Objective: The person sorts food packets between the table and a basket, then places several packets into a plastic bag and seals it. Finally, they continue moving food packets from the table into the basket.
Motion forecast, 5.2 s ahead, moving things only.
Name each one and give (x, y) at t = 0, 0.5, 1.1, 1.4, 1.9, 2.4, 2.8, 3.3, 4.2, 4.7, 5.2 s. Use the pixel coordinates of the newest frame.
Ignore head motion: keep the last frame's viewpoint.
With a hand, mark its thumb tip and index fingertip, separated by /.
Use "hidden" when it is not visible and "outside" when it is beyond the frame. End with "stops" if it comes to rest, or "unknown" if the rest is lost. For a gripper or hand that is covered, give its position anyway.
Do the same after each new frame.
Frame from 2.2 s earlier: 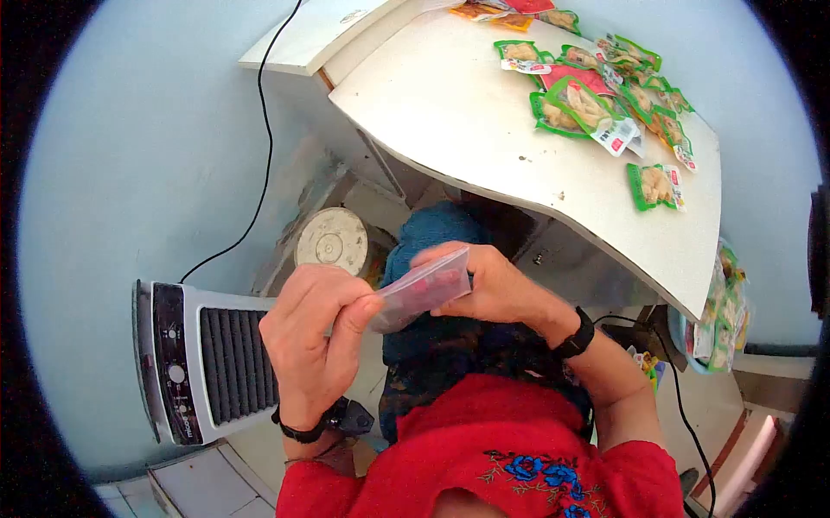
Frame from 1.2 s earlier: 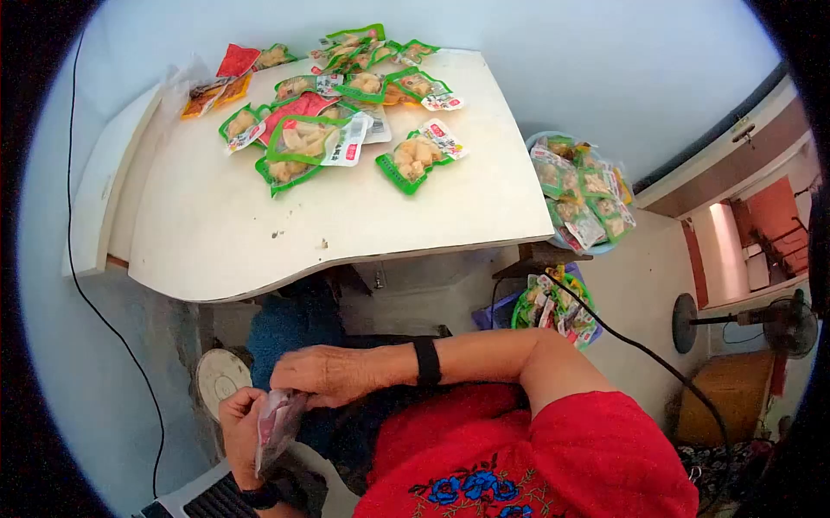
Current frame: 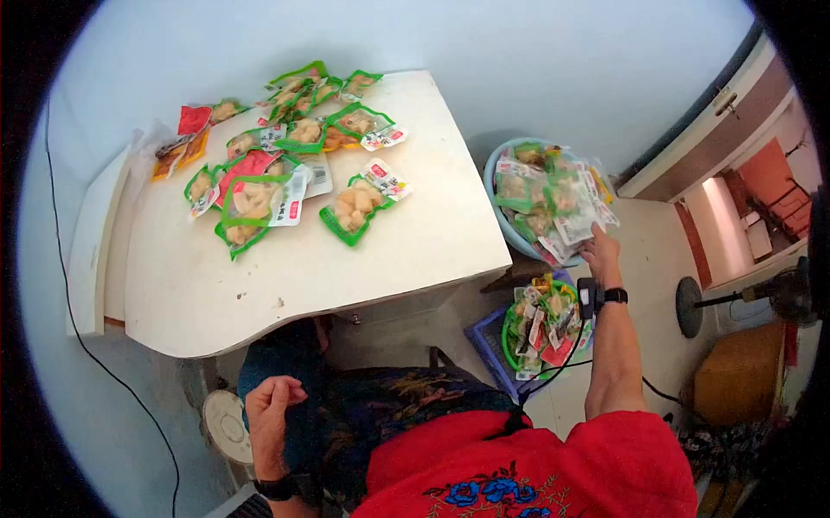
clear zip bag with red seal line: hidden hidden (140, 167) (140, 167) (134, 172) (166, 211) (243, 206) (261, 205) (221, 264) (234, 263) (231, 269)
empty clear plastic bag: hidden hidden hidden hidden (134, 174) (161, 225) (182, 241) (143, 147) (176, 161) stops
left hand: (282, 379)/(298, 386) (211, 356)/(232, 363) (147, 296)/(163, 300) (146, 299)/(160, 301) (146, 299)/(160, 301) (153, 296)/(152, 293) (178, 287)/(165, 282) (136, 207)/(137, 210) (145, 297)/(159, 296) (175, 298)/(170, 296) (176, 290)/(178, 290)
right hand: (590, 225)/(590, 227) (542, 169)/(550, 156) (142, 174)/(151, 163) (132, 181)/(141, 166) (135, 172)/(137, 167) (184, 169)/(181, 163) (281, 146)/(281, 144) (270, 159)/(260, 133) (248, 184)/(248, 182) (252, 179)/(253, 185) (246, 192)/(249, 195)

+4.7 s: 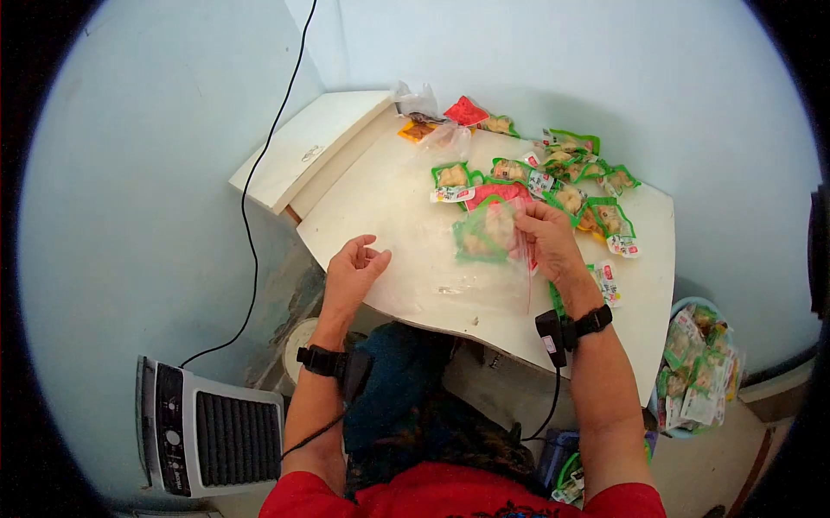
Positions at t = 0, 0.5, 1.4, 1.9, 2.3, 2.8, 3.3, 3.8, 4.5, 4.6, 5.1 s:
clear zip bag with red seal line: (454, 262) (446, 262) (414, 243) (408, 244) (407, 241) (401, 232) (390, 232) (392, 230) (405, 235) (401, 228) (381, 211)
left hand: (388, 252)/(380, 244) (385, 243)/(384, 243) (452, 294)/(445, 284) (446, 283)/(436, 285) (438, 278)/(433, 283) (381, 245)/(378, 249) (417, 255)/(415, 254) (431, 283)/(436, 262) (409, 274)/(414, 231) (397, 266)/(399, 221) (391, 250)/(390, 208)
right hand: (517, 213)/(515, 218) (507, 220)/(506, 224) (467, 242)/(471, 247) (450, 256)/(455, 262) (448, 257)/(454, 264) (445, 271)/(457, 275) (441, 277)/(432, 254) (456, 272)/(433, 233) (459, 262)/(447, 247) (466, 254)/(454, 240) (596, 280)/(605, 248)

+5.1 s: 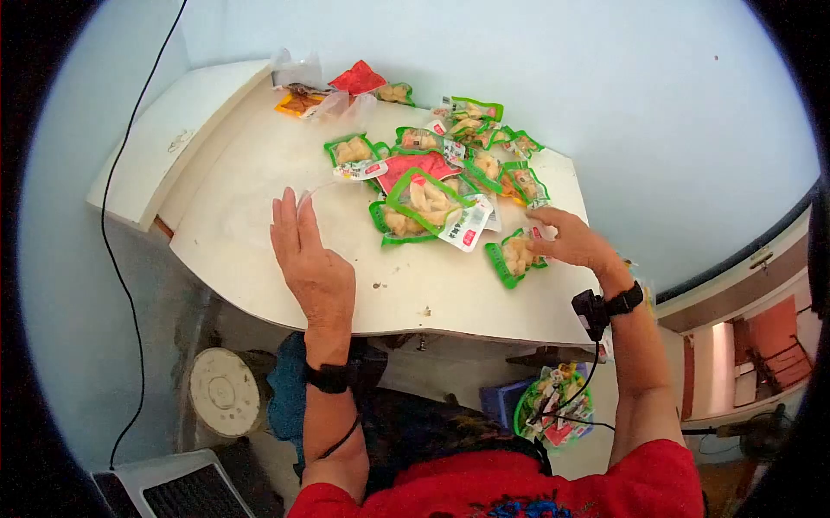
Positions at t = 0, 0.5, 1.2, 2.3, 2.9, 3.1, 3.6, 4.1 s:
clear zip bag with red seal line: (285, 201) (275, 199) (262, 210) (255, 220) (258, 222) stops
green and white snack packet: (519, 254) (528, 259) (384, 236) (262, 224) (238, 236) stops
left hand: (310, 250)/(305, 195) (315, 248)/(306, 197) (324, 247)/(311, 201) (322, 254)/(312, 208) (310, 242)/(307, 211) (310, 244)/(308, 210) (315, 249)/(321, 210) (316, 252)/(322, 208)
right hand: (532, 243)/(531, 211) (542, 262)/(554, 252) (415, 223)/(410, 207) (314, 222)/(301, 212) (325, 239)/(314, 226) (425, 211)/(430, 193) (468, 219)/(479, 218) (497, 210)/(493, 198)

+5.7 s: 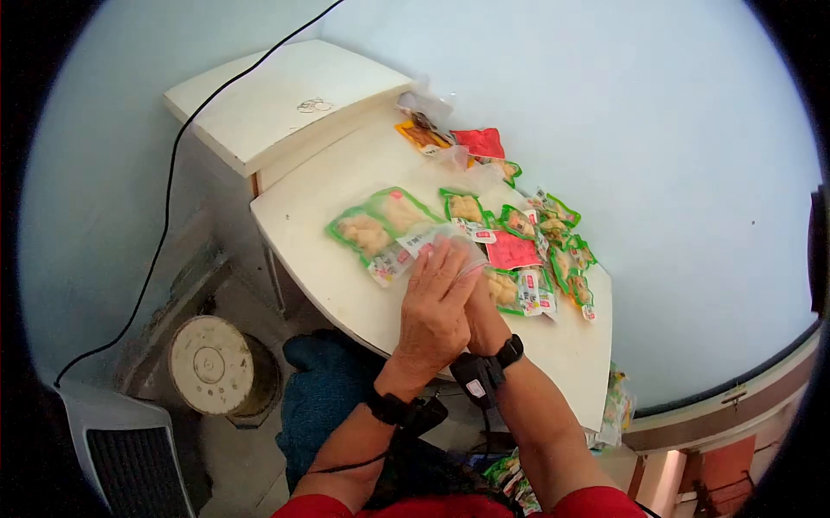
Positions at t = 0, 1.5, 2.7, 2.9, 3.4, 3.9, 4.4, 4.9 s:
clear zip bag with red seal line: (405, 236) (429, 245) (419, 243) (417, 242) (415, 240) (401, 243) stops
green and white snack packet: (370, 241) (390, 243) (384, 242) (383, 242) (379, 242) (369, 242) stops
light green snack packet with red dot: (410, 220) (455, 228) (447, 225) (444, 224) (436, 223) (409, 223) (401, 226) (410, 230)
red and white snack packet: (512, 250) (512, 250) (512, 250) (512, 250) (512, 250) (497, 247) (521, 271) (547, 300)
right hand: (439, 271)/(426, 252) (537, 322)/(542, 293) (544, 313)/(547, 295) (550, 318)/(549, 305) (556, 328)/(554, 311) (485, 258)/(507, 242) (502, 250)/(511, 249) (587, 303)/(570, 301)

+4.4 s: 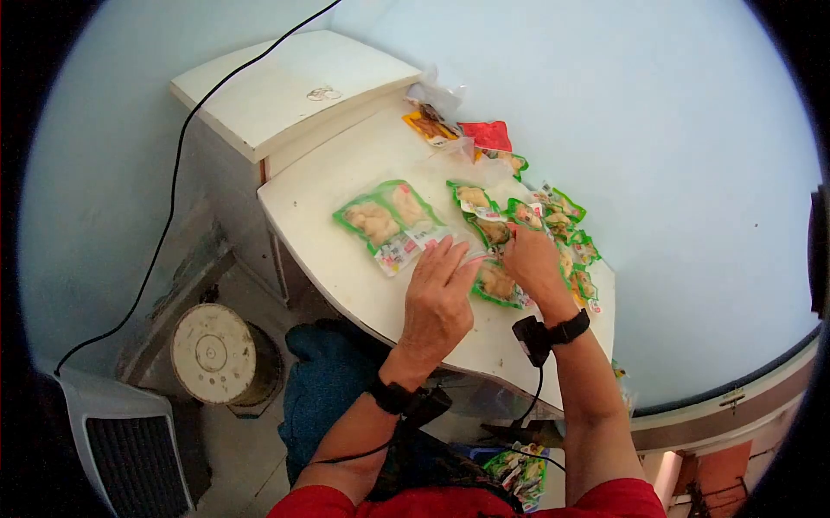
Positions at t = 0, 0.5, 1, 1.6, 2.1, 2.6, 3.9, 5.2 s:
light green snack packet with red dot: (412, 212) (416, 213) (414, 211) (390, 189) hidden hidden hidden hidden
red and white snack packet: (527, 263) (553, 293) (496, 287) (427, 218) (422, 214) (422, 207) stops
green and white snack packet: (494, 232) (494, 232) (494, 232) (494, 232) (494, 232) (494, 232) (494, 232) (534, 248)
green and white snack packet: (499, 285) (499, 285) (499, 285) (499, 285) (499, 285) (499, 285) (512, 284) (519, 292)
left hand: (453, 285)/(475, 259) (450, 289)/(481, 253) (472, 288)/(490, 256) (476, 287)/(493, 256) (472, 283)/(490, 255) (470, 286)/(489, 255) (455, 287)/(483, 258) (446, 285)/(479, 248)
right hand: (509, 242)/(517, 241) (592, 296)/(575, 294) (519, 297)/(504, 278) (461, 272)/(456, 244) (453, 284)/(443, 253) (447, 267)/(439, 239) (546, 277)/(540, 274) (564, 242)/(568, 232)

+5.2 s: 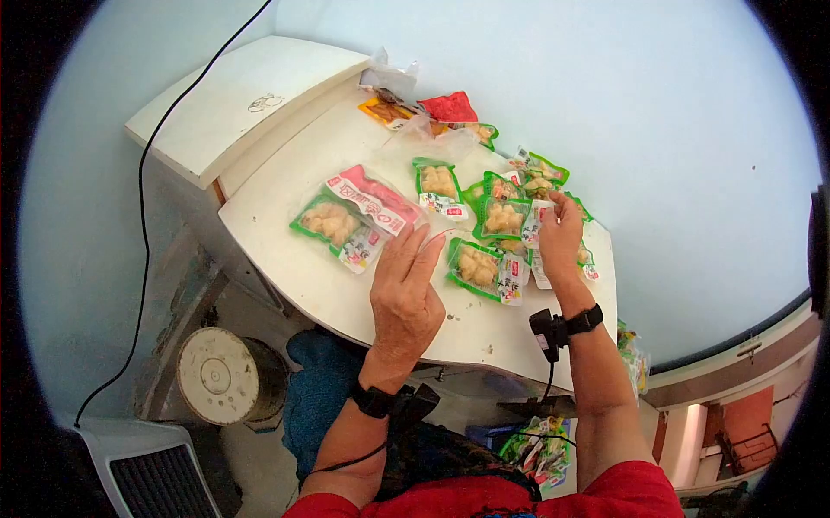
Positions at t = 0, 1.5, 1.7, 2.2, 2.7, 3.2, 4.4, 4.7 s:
clear zip bag with red seal line: (373, 223) (360, 226) (356, 224) (349, 227) (356, 227) (388, 238) (475, 391) (458, 514)
green and white snack packet: (336, 229) (320, 230) (312, 232) (305, 239) (310, 235) (326, 240) hidden hidden
red and white snack packet: (376, 201) (341, 193) (335, 186) (355, 198) (365, 199) (400, 212) (498, 398) (481, 515)
green and white snack packet: (514, 220) (391, 225) (374, 215) (340, 218) (334, 220) (358, 226) (455, 434) outside
left hand: (412, 278)/(439, 234) (472, 294)/(458, 235) (472, 293)/(456, 234) (463, 295)/(444, 235) (463, 292)/(456, 248) (446, 300)/(442, 276) (308, 406)/(306, 394) outside/(322, 517)
right hand: (545, 209)/(548, 198) (446, 255)/(435, 241) (437, 236)/(418, 226) (383, 244)/(375, 236) (393, 271)/(391, 262) (491, 267)/(482, 254) (576, 334)/(576, 331) (535, 452)/(526, 452)

